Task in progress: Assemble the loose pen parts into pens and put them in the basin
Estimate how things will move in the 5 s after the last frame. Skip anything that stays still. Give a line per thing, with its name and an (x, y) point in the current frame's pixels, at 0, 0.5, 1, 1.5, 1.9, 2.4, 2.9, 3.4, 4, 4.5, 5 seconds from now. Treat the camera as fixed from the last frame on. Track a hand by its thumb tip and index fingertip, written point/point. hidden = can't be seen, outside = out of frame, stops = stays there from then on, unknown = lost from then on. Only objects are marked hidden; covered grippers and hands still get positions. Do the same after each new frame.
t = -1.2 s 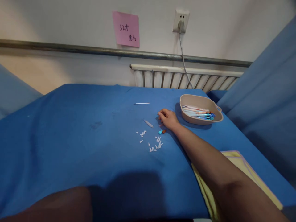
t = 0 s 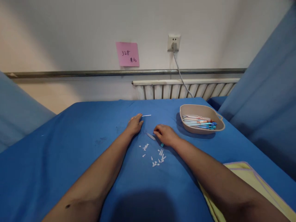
white pen refill: (146, 116) (147, 123) (158, 135) (169, 130) (166, 131) (165, 132) (164, 133) (158, 137) (149, 128) (149, 127) (167, 129)
left hand: (143, 120)/(143, 115) (143, 123)/(143, 124) (152, 136)/(153, 133) (152, 139)/(152, 138) (153, 137)/(153, 138) (153, 138)/(153, 138) (153, 139)/(154, 139) (155, 139)/(156, 140) (148, 132)/(150, 133) (148, 132)/(150, 133) (151, 136)/(150, 136)
right hand: (155, 132)/(154, 133) (162, 120)/(162, 121) (158, 132)/(158, 134) (171, 126)/(172, 128) (170, 126)/(169, 129) (169, 128)/(169, 130) (168, 129)/(167, 131) (165, 131)/(159, 132) (167, 138)/(166, 137) (164, 137)/(165, 135) (174, 123)/(171, 126)

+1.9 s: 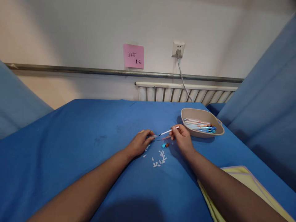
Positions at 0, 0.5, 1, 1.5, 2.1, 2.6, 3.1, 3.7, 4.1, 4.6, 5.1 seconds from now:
white pen refill: (169, 131) (168, 132) (167, 133) (160, 137) (152, 127) (152, 127) (169, 130) stops
translucent grey pen grip: (153, 137) (153, 138) (153, 139) (154, 140) (148, 136) (149, 136) (148, 135) (145, 132) (144, 131) (145, 133) (147, 135)
left hand: (155, 137)/(155, 138) (155, 138)/(155, 138) (156, 138)/(156, 139) (158, 138)/(158, 140) (150, 132)/(152, 133) (151, 132)/(152, 133) (153, 136)/(152, 136) (150, 133)/(149, 133) (149, 135)/(148, 135) stops
right hand: (173, 127)/(172, 129) (173, 128)/(172, 131) (171, 129)/(170, 131) (168, 131)/(161, 132) (168, 140)/(167, 139) (166, 138)/(166, 136) (177, 124)/(173, 127) (176, 125)/(173, 128) stops

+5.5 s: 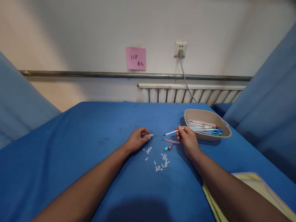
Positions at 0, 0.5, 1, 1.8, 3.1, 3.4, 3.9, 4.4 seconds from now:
white pen refill: (173, 132) (174, 129) (174, 130) (170, 132) (169, 131) (168, 132) (165, 137) (165, 137)
translucent grey pen grip: (148, 136) (158, 135) (152, 132) (152, 133) (155, 132) (156, 134) (160, 139) (158, 137)
left hand: (152, 138)/(150, 135) (162, 141)/(164, 139) (162, 135)/(159, 136) (163, 136)/(160, 136) (157, 134)/(160, 135) (158, 136)/(162, 135) (164, 141)/(167, 139) (165, 138)/(166, 143)
right hand: (179, 126)/(176, 130) (181, 124)/(178, 128) (181, 125)/(178, 128) (176, 128)/(173, 131) (175, 128)/(173, 130) (173, 130)/(171, 131) (168, 135)/(166, 136) (168, 136)/(163, 128)

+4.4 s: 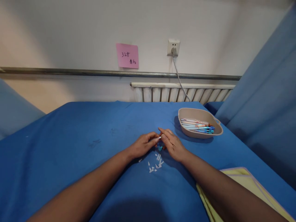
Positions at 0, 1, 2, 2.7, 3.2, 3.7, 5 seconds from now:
white pen refill: (158, 138) (153, 132) hidden hidden hidden hidden hidden
pink patterned pen barrel: hidden (163, 132) (162, 141) (161, 141) (158, 142) (157, 140) (159, 143)
left hand: (159, 139)/(160, 144) (152, 133)/(152, 137) (157, 144)/(159, 143) (157, 143)/(160, 143) (157, 143)/(158, 142) (155, 143)/(155, 142) (157, 145)/(158, 142)
right hand: (162, 137)/(157, 129) (164, 134)/(162, 135) (161, 141)/(160, 142) (160, 142)/(161, 141) (159, 140)/(161, 143) (161, 141)/(160, 143) (159, 143)/(161, 149)

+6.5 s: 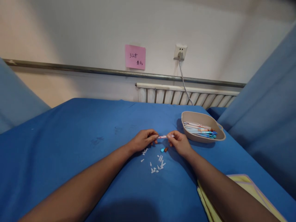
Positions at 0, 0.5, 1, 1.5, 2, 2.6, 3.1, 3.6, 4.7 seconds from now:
pink patterned pen barrel: (165, 137) (168, 137) (168, 136) (168, 135) (197, 115) hidden hidden hidden hidden
bunch of small white caps: (157, 164) (157, 164) (157, 164) (157, 164) (157, 164) (157, 164) (159, 164) (148, 154) (148, 154)
small turquoise pen topper: (162, 150) (162, 150) (162, 150) (162, 150) (162, 150) (163, 150) (163, 149) (149, 148) hidden
left hand: (159, 137)/(159, 139) (162, 142)/(162, 144) (163, 143)/(162, 146) (164, 143)/(162, 145) (192, 119)/(189, 119) (198, 121)/(197, 120) (152, 182)/(151, 149) (153, 162)/(154, 140) (145, 160)/(149, 148)
right hand: (167, 136)/(167, 138) (163, 140)/(164, 140) (160, 139)/(164, 141) (162, 137)/(164, 140) (168, 128)/(163, 136) (163, 136)/(161, 139) (164, 170)/(161, 149) (151, 155)/(151, 147) (155, 160)/(154, 153)

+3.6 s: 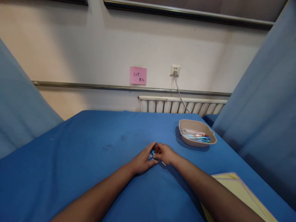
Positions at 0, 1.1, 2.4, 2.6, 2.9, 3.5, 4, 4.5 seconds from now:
small turquoise pen topper: (153, 152) hidden (148, 147) stops
left hand: (157, 163)/(157, 144) (151, 162)/(153, 152) unknown

